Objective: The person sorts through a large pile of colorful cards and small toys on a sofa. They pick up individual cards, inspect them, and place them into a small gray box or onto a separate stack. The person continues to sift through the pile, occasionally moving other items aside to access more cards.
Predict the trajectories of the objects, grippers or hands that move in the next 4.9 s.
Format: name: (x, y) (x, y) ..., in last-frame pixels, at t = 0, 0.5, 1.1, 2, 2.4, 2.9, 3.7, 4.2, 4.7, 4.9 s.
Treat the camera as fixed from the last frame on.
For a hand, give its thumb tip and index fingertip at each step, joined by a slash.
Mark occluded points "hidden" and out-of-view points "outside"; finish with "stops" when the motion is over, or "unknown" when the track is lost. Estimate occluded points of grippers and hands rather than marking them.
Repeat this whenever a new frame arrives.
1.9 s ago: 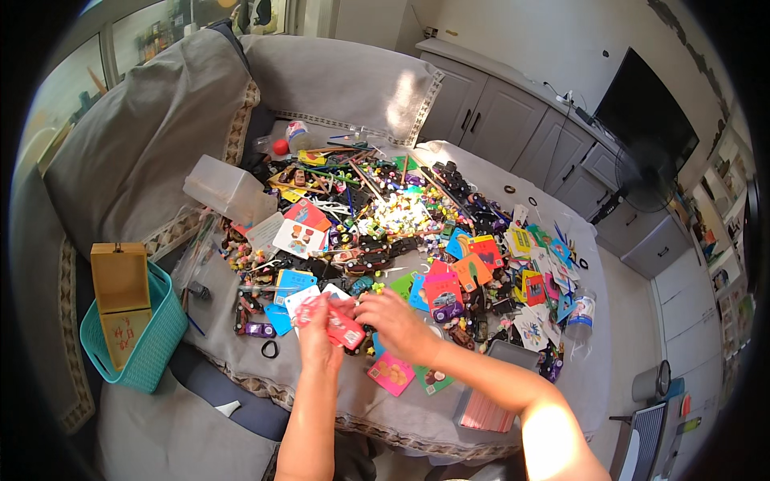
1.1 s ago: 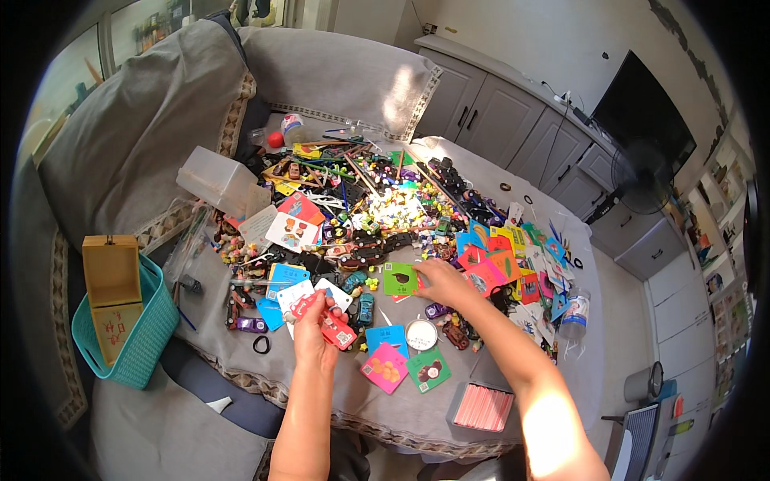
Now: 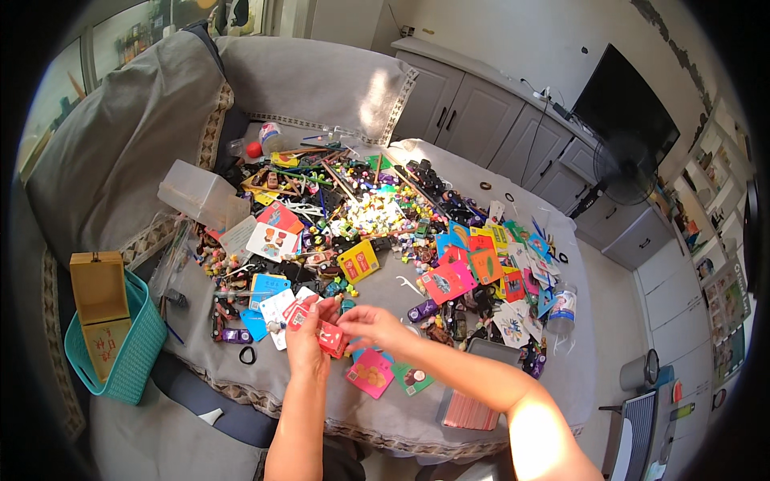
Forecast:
stack of small red cards: (322, 333) (317, 332) (297, 347) (263, 368) (277, 359) (253, 357) stops
green card with yellow back: (357, 261) (357, 261) (357, 261) (357, 261) (357, 261) (412, 244) (413, 246) hidden hidden hidden
white picture cards: (278, 308) (278, 308) (278, 308) (278, 308) (309, 285) (379, 266) (388, 269) stops
blue picture card: (269, 289) (269, 289) (269, 289) (269, 289) (269, 289) (269, 289) (326, 281) (355, 289) stops
yellow-orange picture card: hidden hidden hidden hidden (261, 302) (261, 302) (296, 285) (328, 313) stops
white illustrated card: (272, 242) (272, 242) (272, 242) (272, 242) (272, 242) (272, 242) (318, 216) (319, 236) stops
coral red picture cards: (280, 219) (280, 219) (280, 219) (280, 219) (280, 219) (280, 219) (286, 218) (289, 223) (289, 223) (307, 216)
teal toy car: (347, 315) (347, 315) (347, 315) (347, 315) (347, 315) (347, 315) (328, 249) hidden hidden hidden
left hand: (315, 302)/(315, 296) (307, 303)/(309, 297) (263, 304)/(280, 313) (242, 346)/(244, 338) (261, 335)/(263, 326) (235, 335)/(238, 325) stops
right hand: (348, 319)/(345, 316) (472, 286)/(466, 270) (479, 303)/(472, 276) (331, 361)/(305, 325) (317, 311)/(312, 277) (397, 266)/(389, 251) (327, 285)/(331, 256) (361, 262)/(361, 255) (237, 283)/(230, 263) (290, 260)/(281, 242)

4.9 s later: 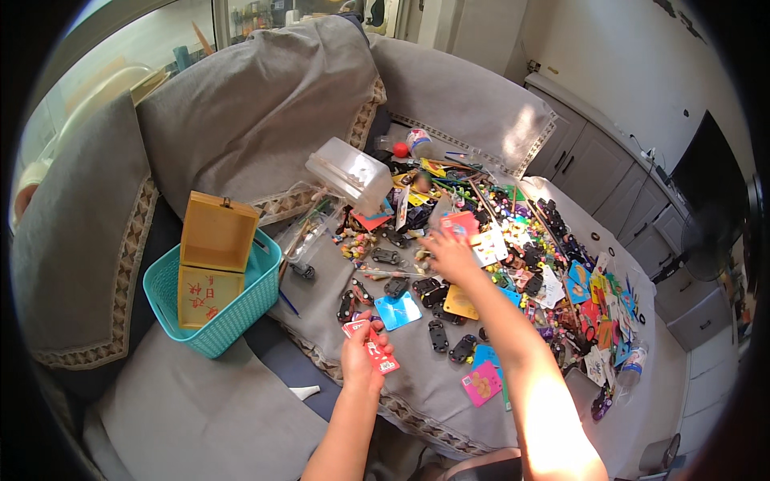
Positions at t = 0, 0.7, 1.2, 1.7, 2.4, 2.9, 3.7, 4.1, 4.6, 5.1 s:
stack of small red cards: (374, 348) (378, 347) (381, 347) (370, 336) (362, 338) (362, 340) (365, 338) (426, 351) (526, 423) outside
small red card: hidden hidden (471, 254) (380, 343) hidden hidden hidden hidden hidden hidden
coral red picture cards: (460, 226) (483, 241) stops
white cartoon card: (402, 208) (409, 212) (409, 212) (409, 212) (409, 212) (409, 212) (417, 230) stops
white card with green figure: hidden (442, 223) (442, 223) (442, 223) (442, 223) (442, 223) (449, 233) (441, 239) stops
left hand: (365, 323)/(369, 313) (370, 323)/(372, 313) (374, 321)/(376, 313) (365, 316)/(374, 315) (345, 317)/(351, 312) (347, 320)/(349, 312) (354, 314)/(361, 312) (434, 328)/(437, 329) (524, 415)/(533, 411) (557, 474)/(561, 461)
right hand: (428, 263)/(422, 243) (441, 294)/(450, 279) (479, 263)/(485, 261) (394, 353)/(391, 345) (441, 274)/(433, 261) (380, 258)/(374, 238) (421, 263)/(419, 244) (436, 386)/(437, 310) (511, 460)/(521, 409) outside/(575, 459)

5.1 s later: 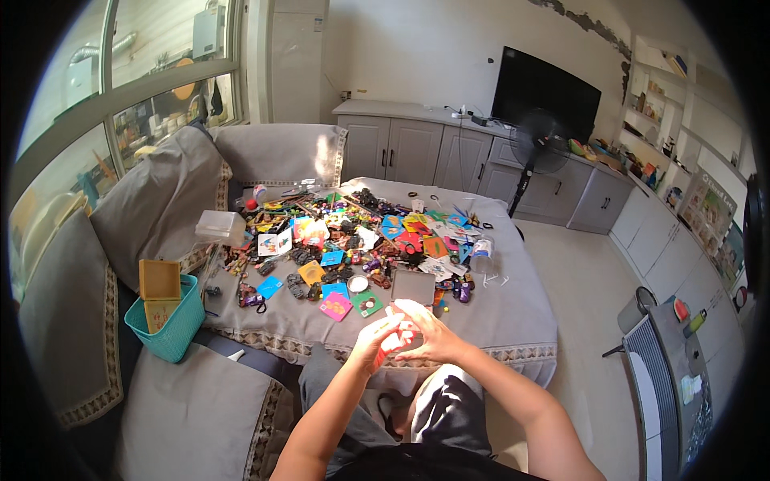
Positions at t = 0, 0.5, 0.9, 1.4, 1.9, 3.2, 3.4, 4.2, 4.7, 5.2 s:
stack of small red cards: (397, 335) (410, 346) (437, 300) (441, 297) (431, 311) (418, 323) hidden hidden hidden hidden
left hand: (397, 323)/(403, 319) (401, 337)/(402, 334) (420, 322)/(398, 305) (423, 329)/(380, 301) (416, 329)/(382, 303) (417, 319)/(376, 303) (416, 320)/(373, 302) (416, 317)/(373, 302) (394, 289)/(383, 287) (376, 300)/(378, 305)
right hand: (400, 360)/(399, 306) (404, 356)/(408, 334) (440, 306)/(443, 309) (445, 300)/(446, 303) (433, 314)/(436, 310) (420, 330)/(427, 315) (420, 331)/(425, 316) (421, 326)/(423, 320) (421, 323)/(422, 321) (427, 318)/(422, 320)

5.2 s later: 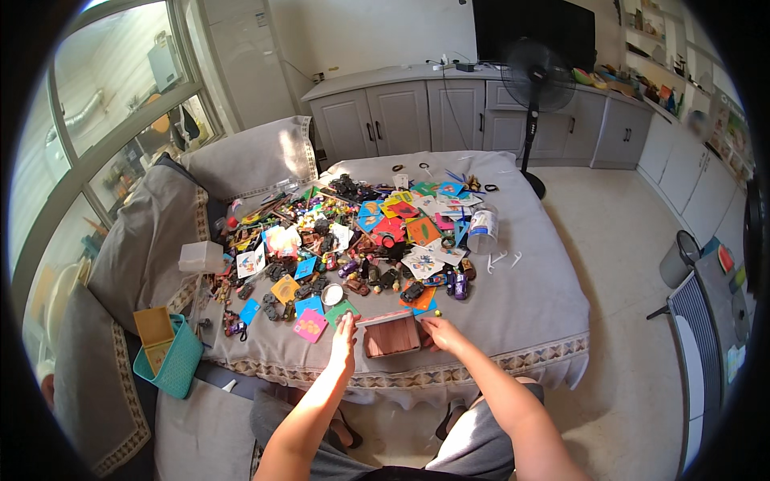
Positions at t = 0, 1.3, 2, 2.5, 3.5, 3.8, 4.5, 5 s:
gray tin box with red lid: (391, 334) (465, 294) (556, 288) (559, 291) (551, 292) stops
green mangosteen card: (340, 313) (340, 313) (340, 313) (340, 313) (342, 318) (346, 315) (316, 315) (327, 324)
left hand: (348, 315)/(359, 316) (422, 327)/(415, 310) (393, 333)/(393, 326) (370, 338)/(371, 331) (325, 326)/(313, 325) (311, 314)/(305, 317) (325, 308)/(335, 307) (344, 318)/(350, 319)
right hand: (421, 321)/(418, 322) (491, 292)/(487, 283) (552, 298)/(578, 310) (535, 294)/(548, 281) (358, 324)/(371, 309) (364, 314)/(376, 315) (346, 314)/(348, 304) (344, 347)/(335, 300)

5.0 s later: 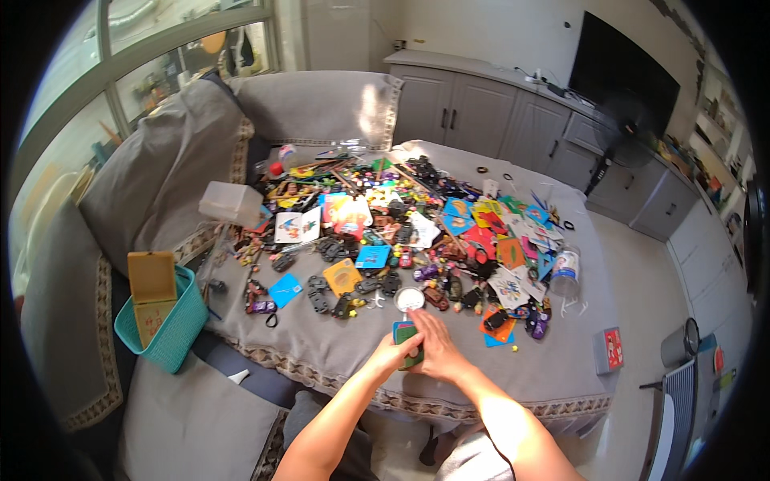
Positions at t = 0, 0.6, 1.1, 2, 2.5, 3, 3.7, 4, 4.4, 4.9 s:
green mangosteen card: (410, 345) (414, 331) (405, 323) (401, 327) (397, 326) (394, 323) (391, 321) (399, 326) (422, 342) hidden
red vehicle cards: (479, 242) (479, 242) (479, 242) (509, 254) (425, 319) (421, 318) (420, 316) (425, 320) (439, 313) (419, 333)
left hand: (417, 334)/(417, 332) (415, 316)/(421, 312) (399, 305)/(417, 307) (403, 308)/(415, 308) (418, 322)/(417, 315) (413, 318)/(412, 310) (411, 315)/(411, 307) (415, 318)/(416, 312) stops
right hand: (405, 365)/(412, 311) (478, 300)/(490, 282) (482, 248)/(497, 250) (516, 261)/(513, 258) (444, 315)/(433, 316) (481, 300)/(493, 290) (485, 297)/(493, 294) (434, 327)/(438, 327) (454, 313)/(452, 310) (421, 336)/(435, 309)

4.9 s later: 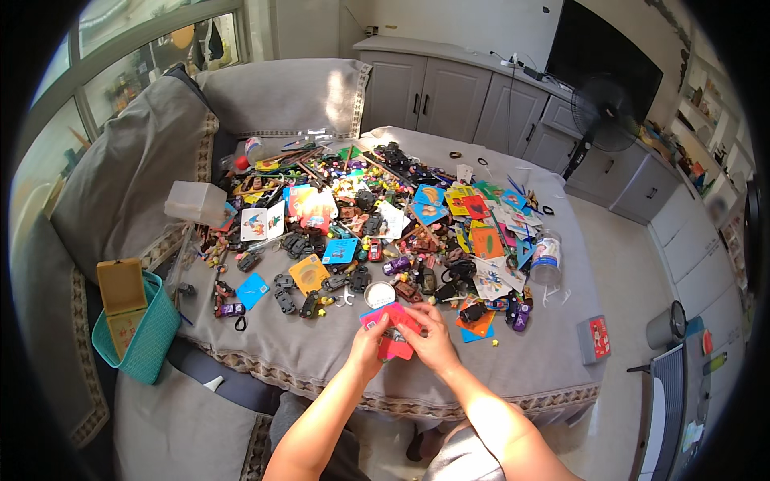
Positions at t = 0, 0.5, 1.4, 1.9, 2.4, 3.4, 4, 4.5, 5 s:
blue picture card: (339, 250) (339, 250) (350, 251) (331, 276) (274, 275) (283, 313) (288, 310) (320, 307) (370, 303)
yellow-orange picture card: (309, 273) (309, 273) (309, 273) (313, 281) (259, 283) hidden hidden hidden hidden
light blue picture card: (251, 291) (251, 291) (251, 291) (251, 291) (251, 291) (284, 312) hidden hidden hidden
coral red picture cards: (312, 207) (312, 207) (312, 207) (312, 207) (312, 207) (312, 207) (321, 218) (405, 184) (407, 296)
red vehicle cards: (393, 331) (385, 341) (310, 327) (293, 326) (260, 326) hidden hidden hidden hidden
left hand: (386, 314)/(393, 311) (390, 326)/(399, 321) (306, 307)/(317, 308) (285, 305)/(299, 303) (251, 313)/(250, 308) (281, 300)/(283, 287) (287, 297)/(289, 286) (321, 291)/(322, 281) (398, 302)/(394, 288)
right hand: (396, 334)/(409, 304) (383, 358)/(389, 307) (361, 251)/(378, 239) (332, 268)/(342, 262) (273, 271)/(279, 264) (307, 245)/(297, 224) (325, 221)/(327, 201) (413, 185)/(420, 180) (418, 293)/(427, 275)

